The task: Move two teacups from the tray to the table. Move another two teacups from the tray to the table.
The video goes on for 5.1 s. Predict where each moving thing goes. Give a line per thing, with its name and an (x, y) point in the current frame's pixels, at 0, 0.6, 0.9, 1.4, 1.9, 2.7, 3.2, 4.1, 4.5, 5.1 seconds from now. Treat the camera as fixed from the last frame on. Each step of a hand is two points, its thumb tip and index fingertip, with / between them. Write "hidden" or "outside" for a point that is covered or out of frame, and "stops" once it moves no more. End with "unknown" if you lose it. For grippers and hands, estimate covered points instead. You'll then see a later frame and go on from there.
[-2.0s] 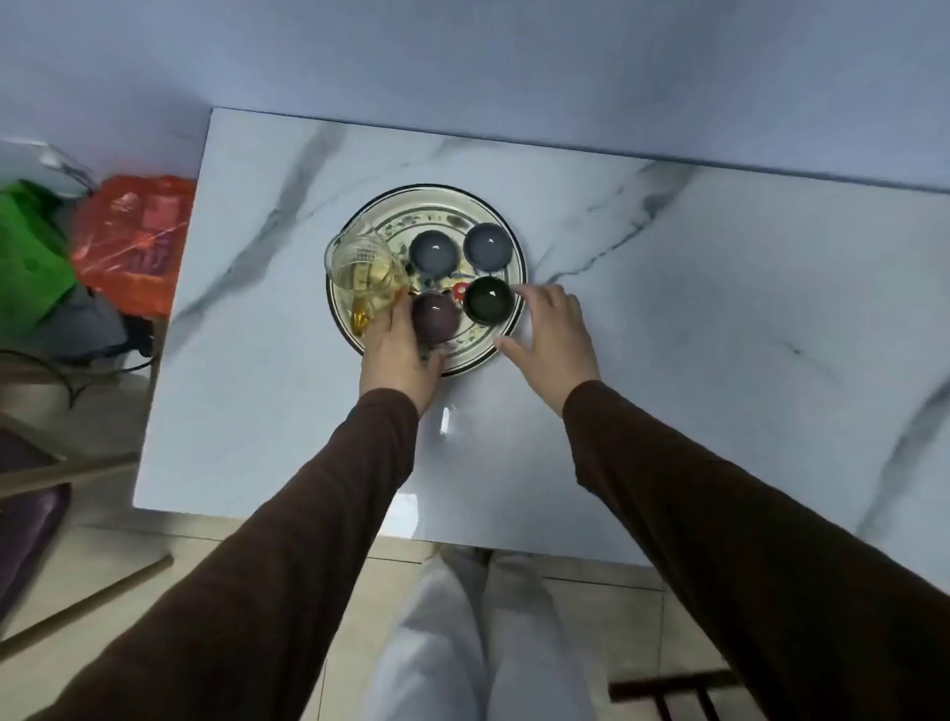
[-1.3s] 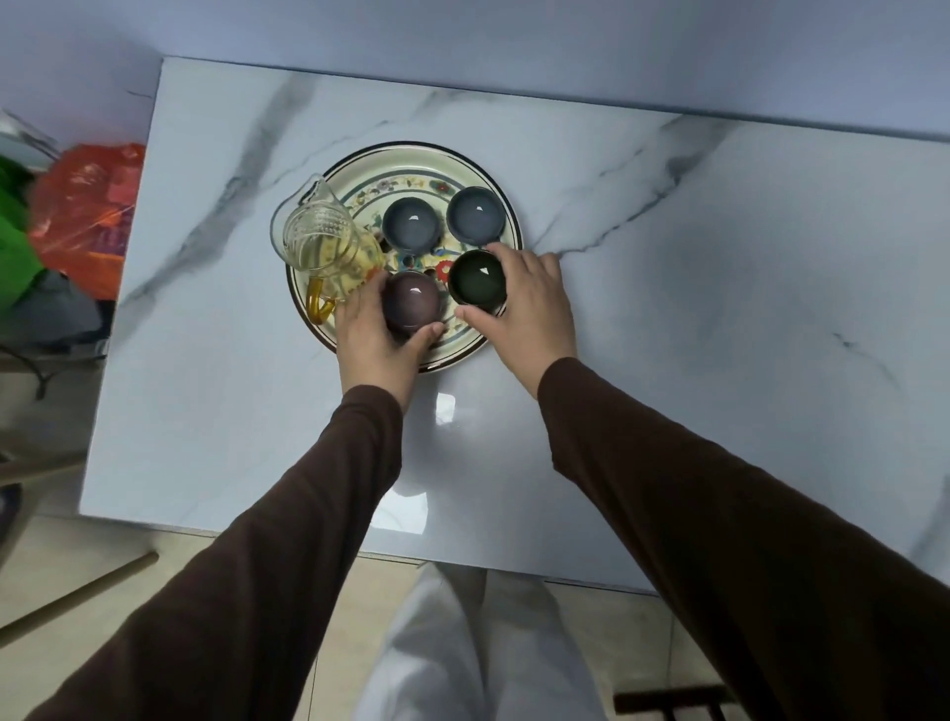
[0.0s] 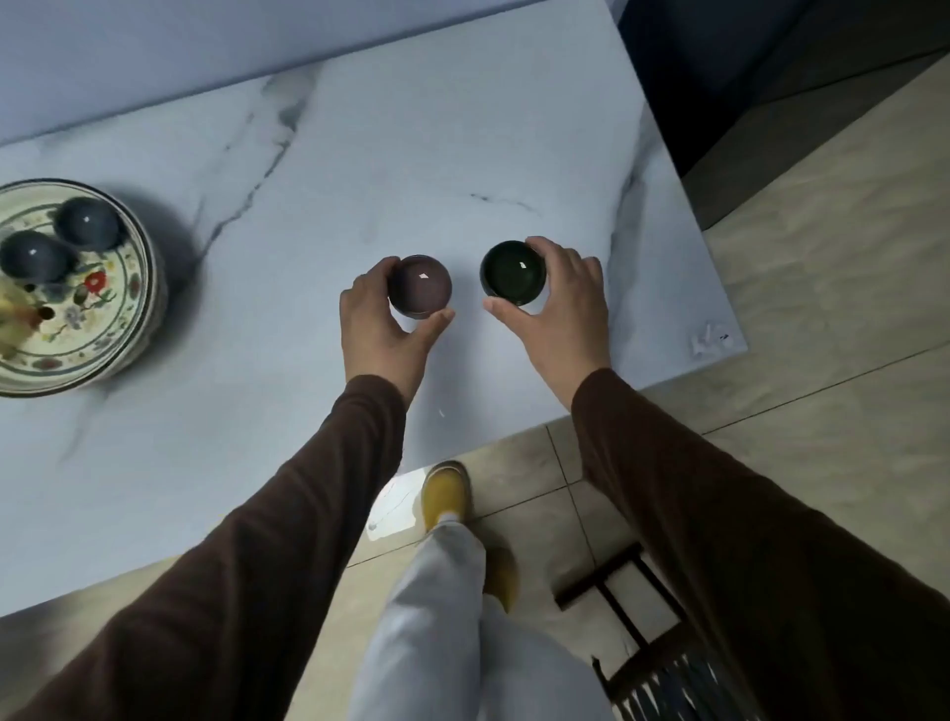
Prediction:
mauve-brown teacup: (420, 285) (486, 208) (492, 190) (477, 195) stops
dark green teacup: (512, 272) (577, 178) (573, 163) (536, 166) stops
blue-gray teacup: (88, 224) (88, 224) (88, 224) (88, 224) (88, 224) (88, 224) (88, 224) (88, 224) (87, 224) (75, 195)
left hand: (448, 311)/(402, 264) (516, 225)/(468, 190) (519, 207)/(475, 174) (499, 213)/(462, 180) (494, 217)/(455, 181) (376, 316)/(344, 281) (211, 382)/(177, 346) (83, 287)/outside (77, 275)/outside (75, 248)/outside
right hand: (487, 296)/(529, 245) (561, 202)/(585, 154) (561, 187)/(576, 141) (526, 187)/(540, 144) (523, 189)/(538, 143) (437, 266)/(424, 236) (265, 337)/(257, 307) (74, 259)/(72, 199) (90, 257)/(73, 194) (64, 226)/(68, 167)

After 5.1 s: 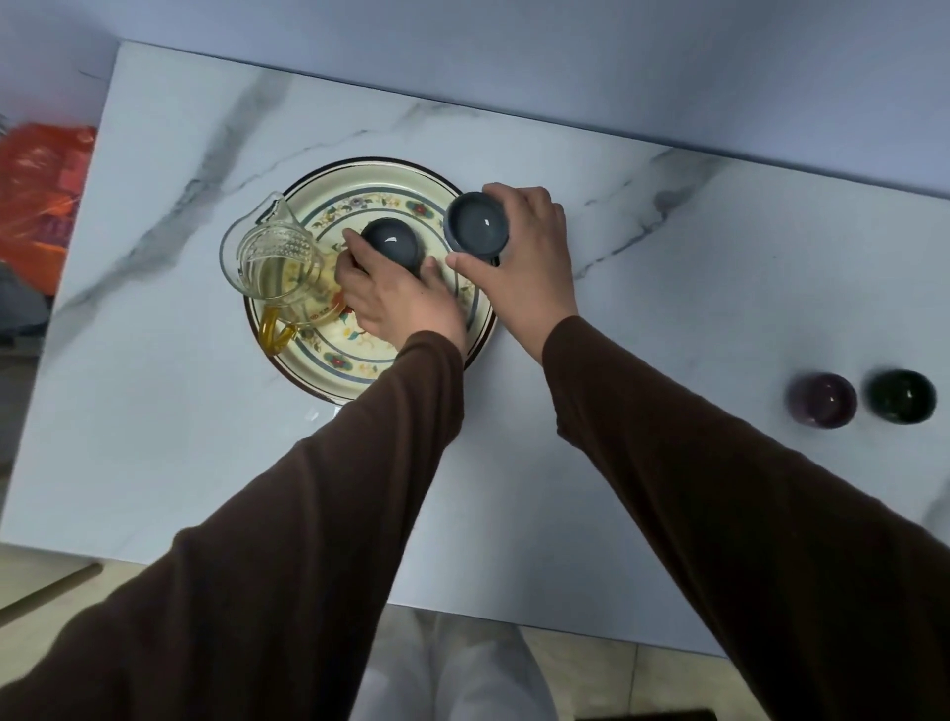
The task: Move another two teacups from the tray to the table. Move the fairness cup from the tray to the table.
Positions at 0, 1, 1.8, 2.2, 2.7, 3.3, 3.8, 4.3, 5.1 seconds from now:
blue-gray teacup: (390, 247) (529, 419) (802, 527) (838, 500) (831, 479) (820, 477) stops
blue-gray teacup: (477, 224) (650, 454) (903, 540) (918, 498) (894, 480) stops
left hand: (425, 260)/(343, 234) (548, 457)/(503, 386) (817, 568)/(798, 499) (860, 536)/(836, 479) (854, 514)/(829, 459) (836, 516)/(821, 458) (819, 556)/(804, 490) (597, 627)/(580, 553) (286, 472)/(271, 411)
right hand: (452, 255)/(485, 192) (611, 482)/(675, 428) (871, 559)/(930, 523) (898, 521)/(941, 479) (878, 506)/(914, 464) (873, 501)/(914, 457) (922, 555)/outside (698, 628)/(712, 563) (366, 435)/(386, 386)

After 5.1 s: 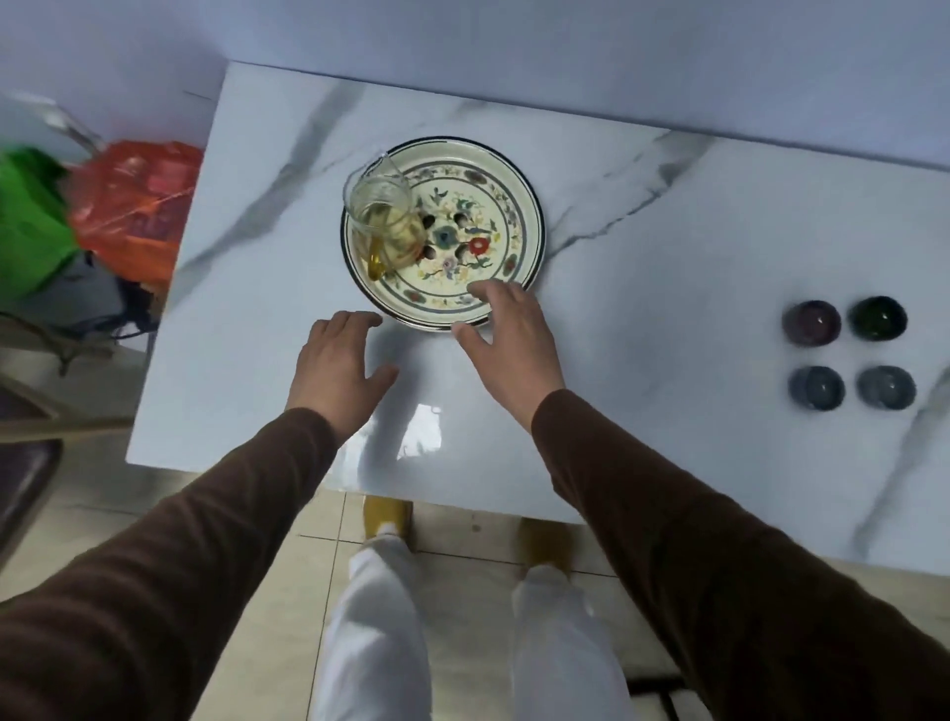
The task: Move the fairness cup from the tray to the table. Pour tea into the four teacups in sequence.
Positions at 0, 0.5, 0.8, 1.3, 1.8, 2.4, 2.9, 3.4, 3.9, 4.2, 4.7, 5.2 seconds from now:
glass fairness cup with amber handle: (384, 220) (384, 220) (390, 215) (499, 250) (770, 418) (912, 410) outside outside (942, 328) (933, 321) (930, 329) (931, 320)
left hand: (390, 366)/(376, 321) (340, 272)/(331, 233) (354, 261)/(343, 220) (428, 283)/(429, 249) (670, 430)/(675, 385) (803, 416)/(803, 375) (892, 388)/(888, 346) (872, 358)/(862, 313) (827, 348)/(814, 293) (822, 346)/(812, 294) (818, 348)/(804, 301) (818, 346)/(806, 306)
right hand: (459, 324)/(470, 291) (360, 247)/(376, 249) (378, 243)/(366, 254) (520, 282)/(502, 307) (813, 470)/(789, 498) outside/(944, 479) outside outside outside outside outside outside

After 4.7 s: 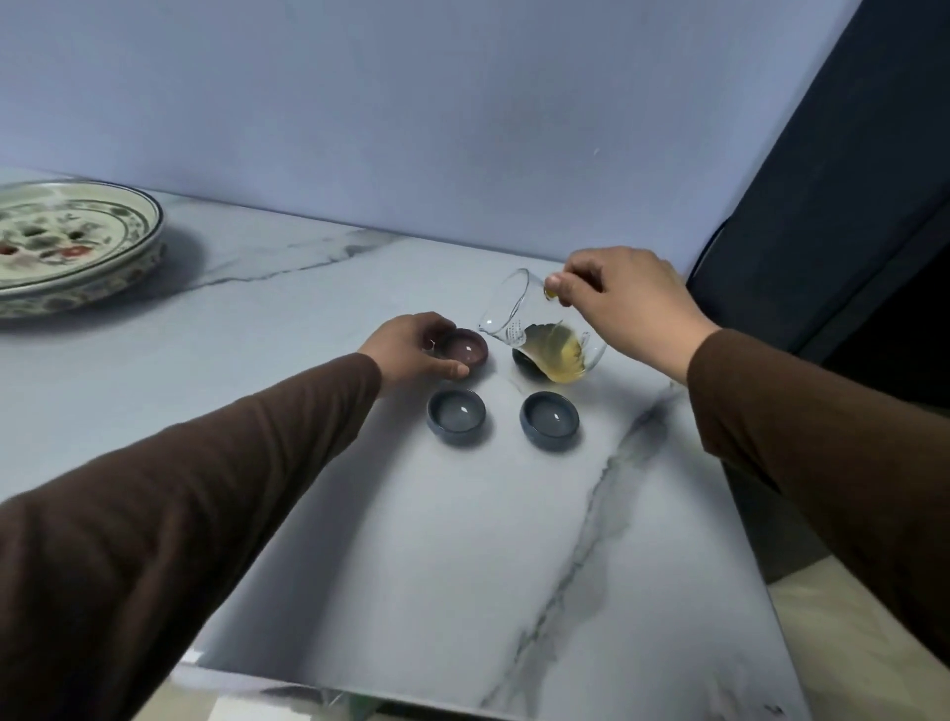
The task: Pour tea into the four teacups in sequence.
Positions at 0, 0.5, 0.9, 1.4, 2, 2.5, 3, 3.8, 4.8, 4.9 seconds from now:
glass fairness cup with amber handle: (543, 327) (540, 317) (533, 308) (531, 298) (528, 291) (530, 294) (554, 321) (536, 374) (520, 359) (521, 359)
left hand: (464, 375)/(453, 333) (464, 373)/(454, 337) (465, 373)/(454, 336) (464, 372)/(453, 333) (464, 372)/(453, 333) (464, 371)/(452, 332) (464, 363)/(438, 312) (466, 440)/(448, 393) stops
right hand: (550, 272)/(562, 299) (526, 265)/(544, 288) (509, 254)/(531, 274) (499, 243)/(525, 265) (491, 237)/(524, 255) (504, 236)/(528, 260) (580, 254)/(580, 293) (523, 322)/(548, 343) (492, 306)/(530, 321) (493, 309)/(532, 321)

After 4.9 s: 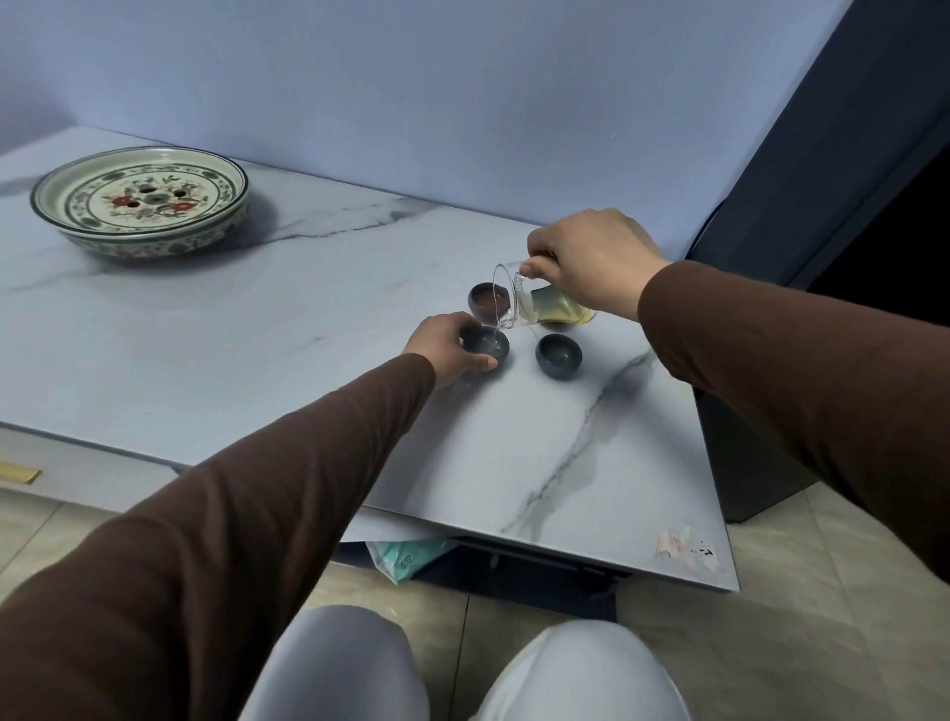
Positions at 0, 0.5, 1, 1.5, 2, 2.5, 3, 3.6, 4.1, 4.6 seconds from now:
glass fairness cup with amber handle: (542, 296) (543, 295) (552, 300) (613, 295) (629, 280) (615, 269) (608, 258) (607, 253) (620, 275) (639, 303)
left hand: (494, 363)/(481, 330) (494, 364)/(481, 330) (495, 365)/(483, 334) (532, 324)/(518, 278) (558, 319)/(546, 279) (559, 319)/(552, 291) (556, 316)/(551, 288) (558, 317)/(548, 292) (558, 317)/(551, 288) (562, 335)/(551, 301)
right hand: (524, 258)/(552, 268) (523, 256)/(551, 266) (546, 255)/(561, 273) (641, 247)/(640, 280) (632, 239)/(640, 257) (602, 234)/(621, 245) (591, 225)/(614, 231) (588, 219)/(610, 225) (628, 231)/(631, 253) (656, 252)/(653, 279)

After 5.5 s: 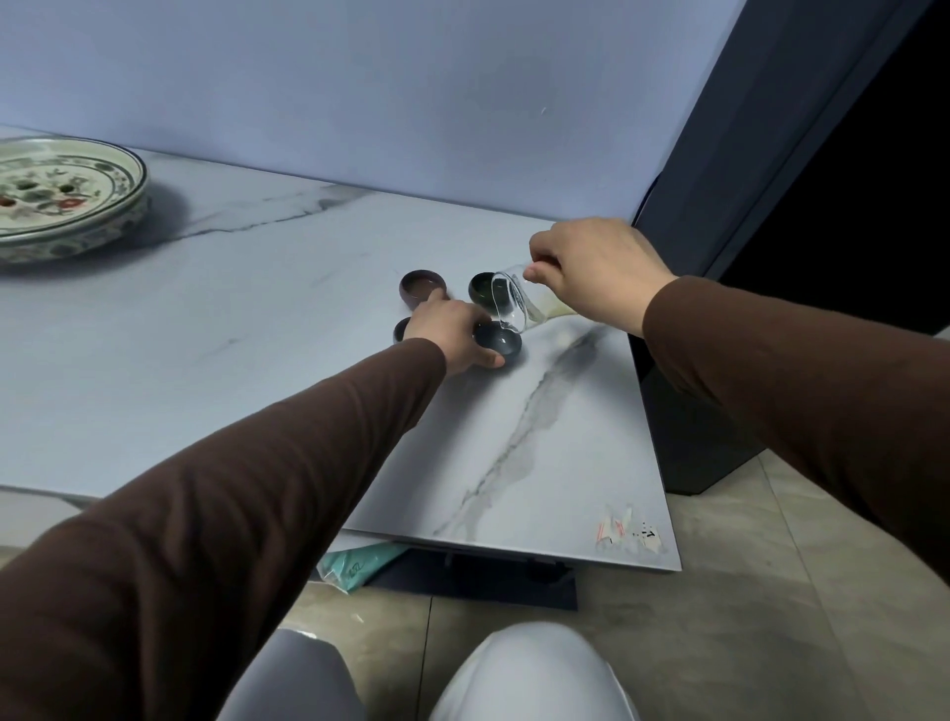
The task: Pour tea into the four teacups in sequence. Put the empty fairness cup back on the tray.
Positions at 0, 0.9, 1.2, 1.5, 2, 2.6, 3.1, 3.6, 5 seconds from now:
glass fairness cup with amber handle: (536, 296) (519, 288) (521, 291) (534, 294) (573, 314) (487, 279) (406, 234) (273, 80) outside
left hand: (503, 357)/(489, 328) (504, 358)/(487, 324) (504, 359)/(488, 325) (503, 357)/(489, 323) (505, 360)/(483, 311) (419, 338)/(408, 312) (344, 275)/(343, 261) (151, 144)/(157, 143) outside
right hand: (528, 260)/(552, 270) (505, 262)/(529, 258) (507, 264)/(525, 257) (528, 265)/(553, 270) (592, 261)/(589, 288) (542, 231)/(537, 279) (452, 212)/(447, 243) (347, 93)/(328, 97) outside

